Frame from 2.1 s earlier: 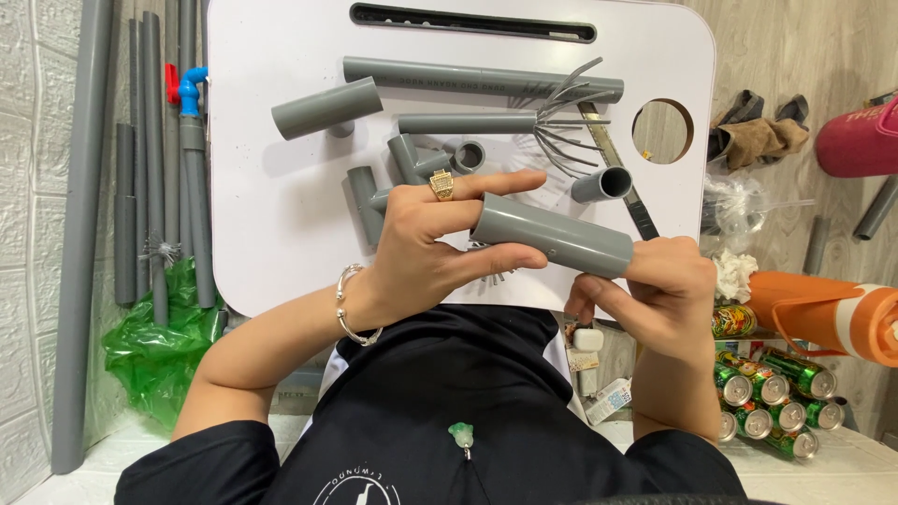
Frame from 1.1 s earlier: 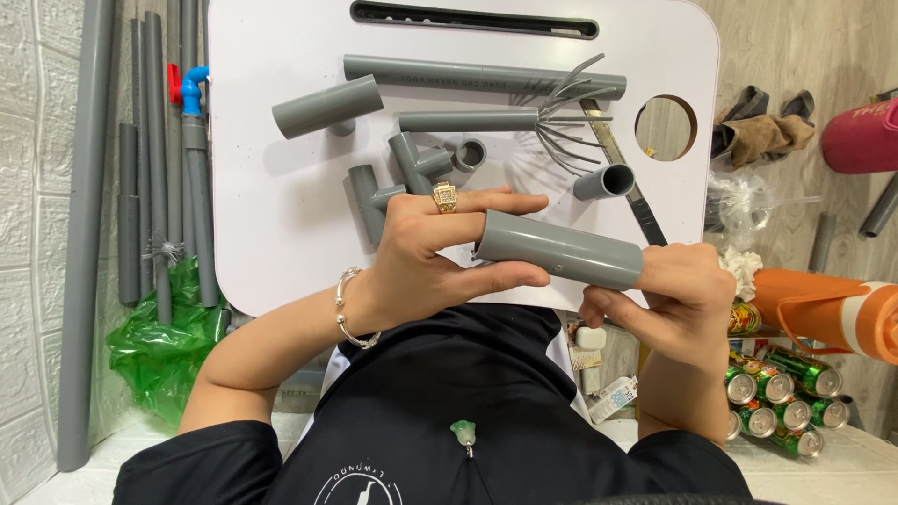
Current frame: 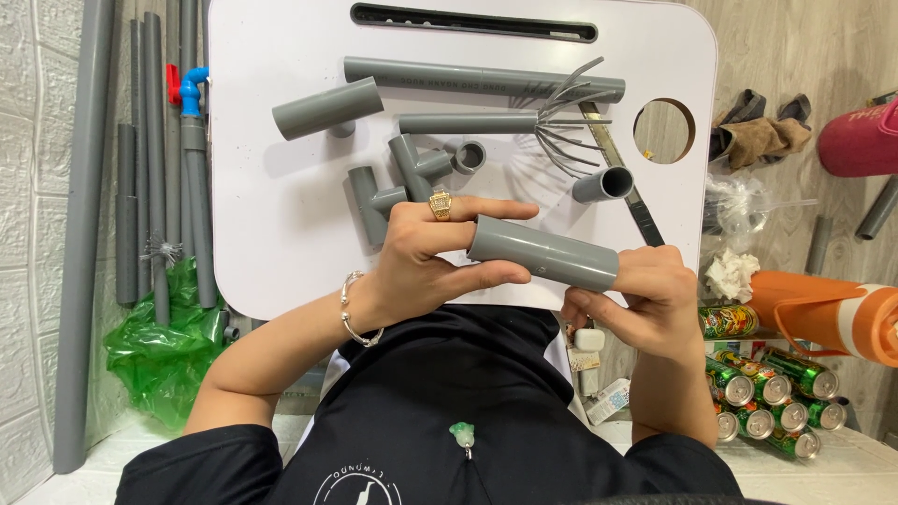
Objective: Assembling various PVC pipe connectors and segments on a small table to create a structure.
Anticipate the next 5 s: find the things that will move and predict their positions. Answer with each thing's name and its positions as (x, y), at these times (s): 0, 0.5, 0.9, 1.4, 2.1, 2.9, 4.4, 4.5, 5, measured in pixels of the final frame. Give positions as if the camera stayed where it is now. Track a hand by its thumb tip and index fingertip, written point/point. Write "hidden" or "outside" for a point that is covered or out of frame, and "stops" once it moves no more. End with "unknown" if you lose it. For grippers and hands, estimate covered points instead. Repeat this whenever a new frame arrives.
large gray PVC tee fitting: (543, 254) (536, 260) (530, 262) (548, 254) (594, 320) (560, 293) (400, 103) (407, 111) (436, 140)
gray pipe with frayed claw end: hidden hidden hidden hidden hidden (490, 185) (523, 285) (524, 276) (478, 267)
left hand: (529, 269)/(505, 265) (520, 279)/(492, 273) (516, 280)/(494, 269) (532, 281)/(500, 262) (568, 384)/(521, 328) (538, 331)/(504, 297) (362, 121)/(392, 121) (369, 127)/(401, 128) (403, 159)/(427, 159)
right hand: (574, 291)/(564, 289) (572, 295)/(561, 293) (563, 294)/(556, 294) (581, 293)/(578, 291) (609, 369)/(626, 350) (578, 343)/(589, 331) (599, 323)/(594, 315) (602, 318)/(600, 306) (498, 267)/(490, 267)

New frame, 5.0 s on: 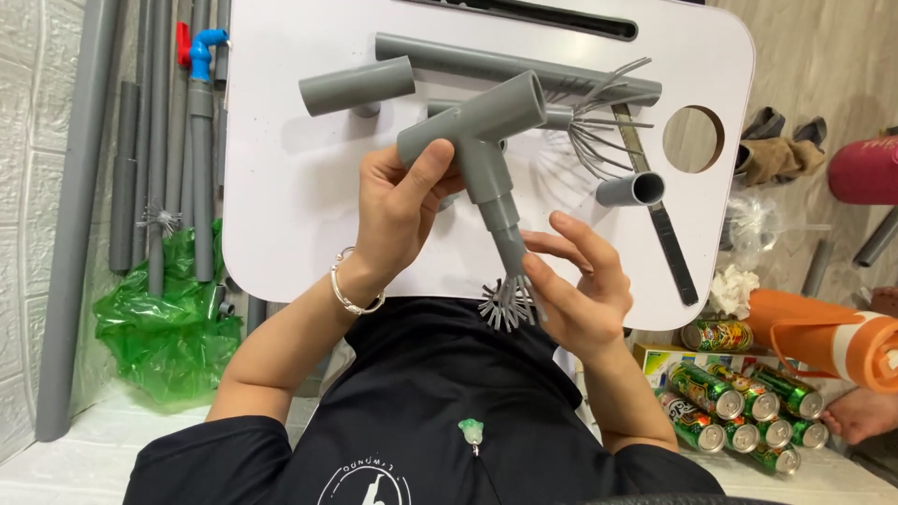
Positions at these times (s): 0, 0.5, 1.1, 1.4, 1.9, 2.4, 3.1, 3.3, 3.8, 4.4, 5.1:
large gray PVC tee fitting: (474, 132) (386, 161) (351, 128) (342, 136) (380, 84) (708, 239) (652, 86) (738, 113) (730, 91) (719, 81) (703, 62)
gray pipe with frayed claw end: (511, 264) (428, 270) (401, 253) (387, 257) (418, 231) (538, 483) (624, 403) (644, 394) outside (653, 340) (642, 286)
short gray pipe ring with splayed spikes: (505, 306) (506, 306) (507, 306) (506, 290) (527, 237) (534, 322) stops
left hand: (439, 148)/(462, 150) (361, 171)/(374, 178) (345, 150)/(331, 129) (335, 161)/(321, 135) (397, 141)/(351, 84) (667, 323)/(677, 210) (608, 176)/(599, 50) (666, 235)/(616, 83) (668, 188)/(651, 71) (678, 171)/(653, 69) (660, 139)/(661, 54)
right hand: (527, 266)/(519, 265) (453, 273)/(414, 262) (473, 301)/(477, 239) (514, 283)/(507, 268) (544, 241)/(555, 206) (774, 292)/outside (563, 357)/(562, 346) (556, 311)/(563, 303) (653, 287)/(552, 227) (566, 318)/(590, 147) (564, 240)/(608, 193)

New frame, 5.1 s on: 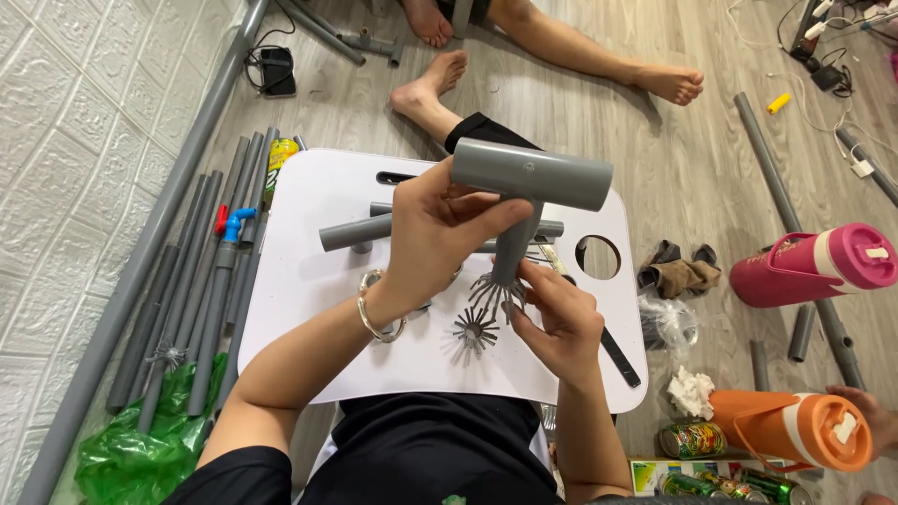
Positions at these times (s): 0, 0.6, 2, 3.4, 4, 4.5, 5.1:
large gray PVC tee fitting: (530, 178) (530, 235) (519, 300) (506, 328) (502, 322) (537, 276) (550, 196)
gray pipe with frayed claw end: (507, 267) (485, 275) (477, 290) hidden hidden (488, 286) (495, 288)
left hand: (523, 215)/(512, 177) (515, 270)/(507, 239) (509, 322)/(506, 277) (490, 340)/(485, 323) (488, 335)/(482, 318) (515, 311)/(503, 277) (523, 244)/(507, 197)
right hand: (507, 306)/(525, 264) (563, 319)/(585, 260) (537, 337)/(540, 309) (521, 347)/(519, 339) (519, 339)/(517, 333) (554, 315)/(561, 284) (587, 231)/(580, 198)

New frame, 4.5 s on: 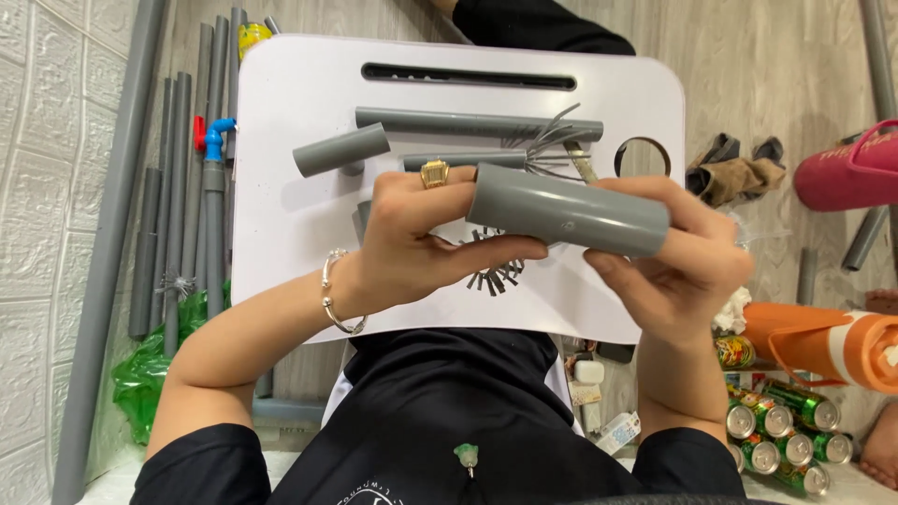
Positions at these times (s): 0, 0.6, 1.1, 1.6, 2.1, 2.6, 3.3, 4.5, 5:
large gray PVC tee fitting: (568, 210) (605, 102) (622, 107) (629, 104) (588, 122) (546, 119) (536, 107) (596, 96) outside
gray pipe with frayed claw end: (502, 247) (514, 232) (528, 216) (524, 215) (514, 226) (535, 208) (533, 193) (545, 212) (517, 151)
short gray pipe ring with splayed spikes: (492, 271) (492, 271) (492, 271) (492, 271) (492, 271) (492, 271) (492, 271) (492, 271) (540, 197)
left hand: (538, 257)/(524, 215) (557, 180)/(537, 106) (564, 183)/(543, 122) (568, 182)/(551, 110) (562, 196)/(558, 93) (538, 201)/(508, 103) (526, 175)/(488, 91) (569, 197)/(554, 78) (428, 87)/outside
right hand: (586, 257)/(597, 218) (658, 158)/(650, 103) (679, 175)/(674, 104) (676, 169)/(679, 92) (637, 200)/(637, 127) (598, 201)/(613, 157) (595, 196)/(601, 146) (604, 168)/(619, 134) (543, 288)/(604, 21)

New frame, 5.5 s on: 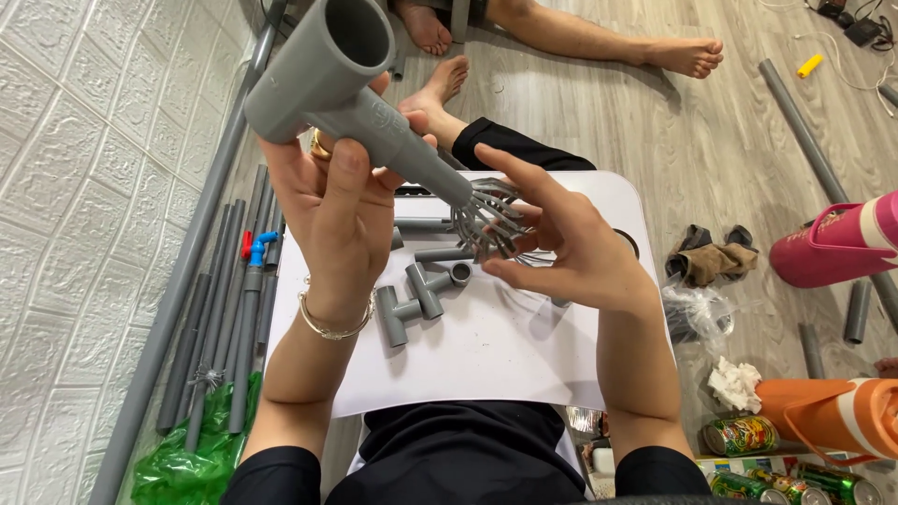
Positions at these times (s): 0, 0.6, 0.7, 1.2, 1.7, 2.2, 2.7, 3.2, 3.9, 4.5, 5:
large gray PVC tee fitting: (334, 87) (257, 84) (247, 94) (287, 150) (353, 106) (371, 108) (380, 89) (348, 90) (381, 124) (335, 108) (344, 114)
gray pipe with frayed claw end: (457, 194) (425, 180) (426, 180) (435, 179) (460, 219) (461, 236) (473, 224) (476, 225) (505, 228) (550, 223) (631, 117)
short gray pipe ring with splayed spikes: (500, 229) (531, 176) (512, 179) (476, 188) (499, 248) (495, 269) (509, 263) (532, 270) (565, 266) (654, 253) (683, 220)
left hand: (355, 153)/(301, 79) (298, 155)/(230, 87) (298, 163)/(210, 100) (344, 197)/(226, 168) (378, 177)/(317, 102) (384, 181)/(340, 100) (354, 166)/(326, 102) (338, 154)/(325, 113) (378, 170)/(375, 166) (333, 151)/(321, 170) (344, 151)/(325, 171)
right hand: (489, 275)/(483, 156) (546, 213)/(545, 186) (551, 182)/(505, 159) (484, 228)/(451, 221) (461, 305)/(468, 302) (445, 332)/(447, 324) (474, 339)/(490, 325) (491, 336)/(489, 313) (511, 322)/(527, 303) (597, 313)/(595, 292) (611, 278)/(610, 248)

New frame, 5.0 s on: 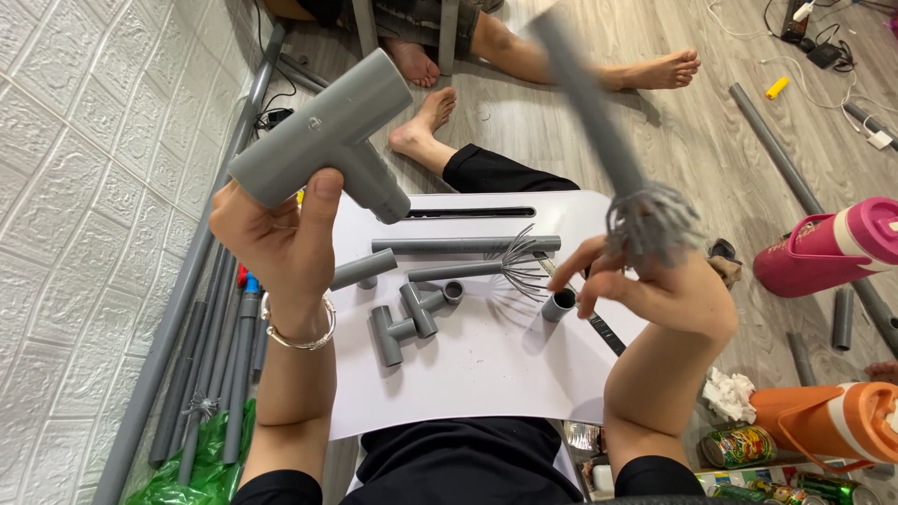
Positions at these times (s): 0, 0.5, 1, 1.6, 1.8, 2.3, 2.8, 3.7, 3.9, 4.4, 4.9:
large gray PVC tee fitting: (330, 140) (348, 153) (379, 188) (448, 245) (449, 245) (465, 240) (490, 303) (474, 303) stops
gray pipe with frayed claw end: (603, 135) (585, 140) (562, 232) (473, 248) (475, 248) (475, 238) (502, 300) (489, 294) (486, 293) (493, 297) (504, 293)
short gray pipe ring with splayed spikes: (659, 230) (671, 231) (664, 259) (559, 277) (566, 274) (648, 222) (552, 279) (532, 304) (511, 285) (520, 294) (512, 294)
left hand: (331, 175)/(313, 194) (338, 184)/(326, 172) (359, 191)/(329, 162) (350, 217)/(445, 173) (343, 208)/(426, 181) (502, 247)/(501, 213) (519, 313)/(500, 298) (522, 312)/(516, 285) (505, 301)/(500, 272) (506, 303)/(508, 272) (499, 301)/(504, 269)
right hand: (595, 288)/(592, 259) (618, 291)/(600, 247) (603, 330)/(598, 298) (525, 349)/(520, 328) (538, 347)/(526, 307) (618, 277)/(577, 179) (541, 310)/(543, 301) (536, 362)/(561, 341) (558, 329)/(531, 287) (550, 301)/(546, 270) (523, 314)/(534, 284)

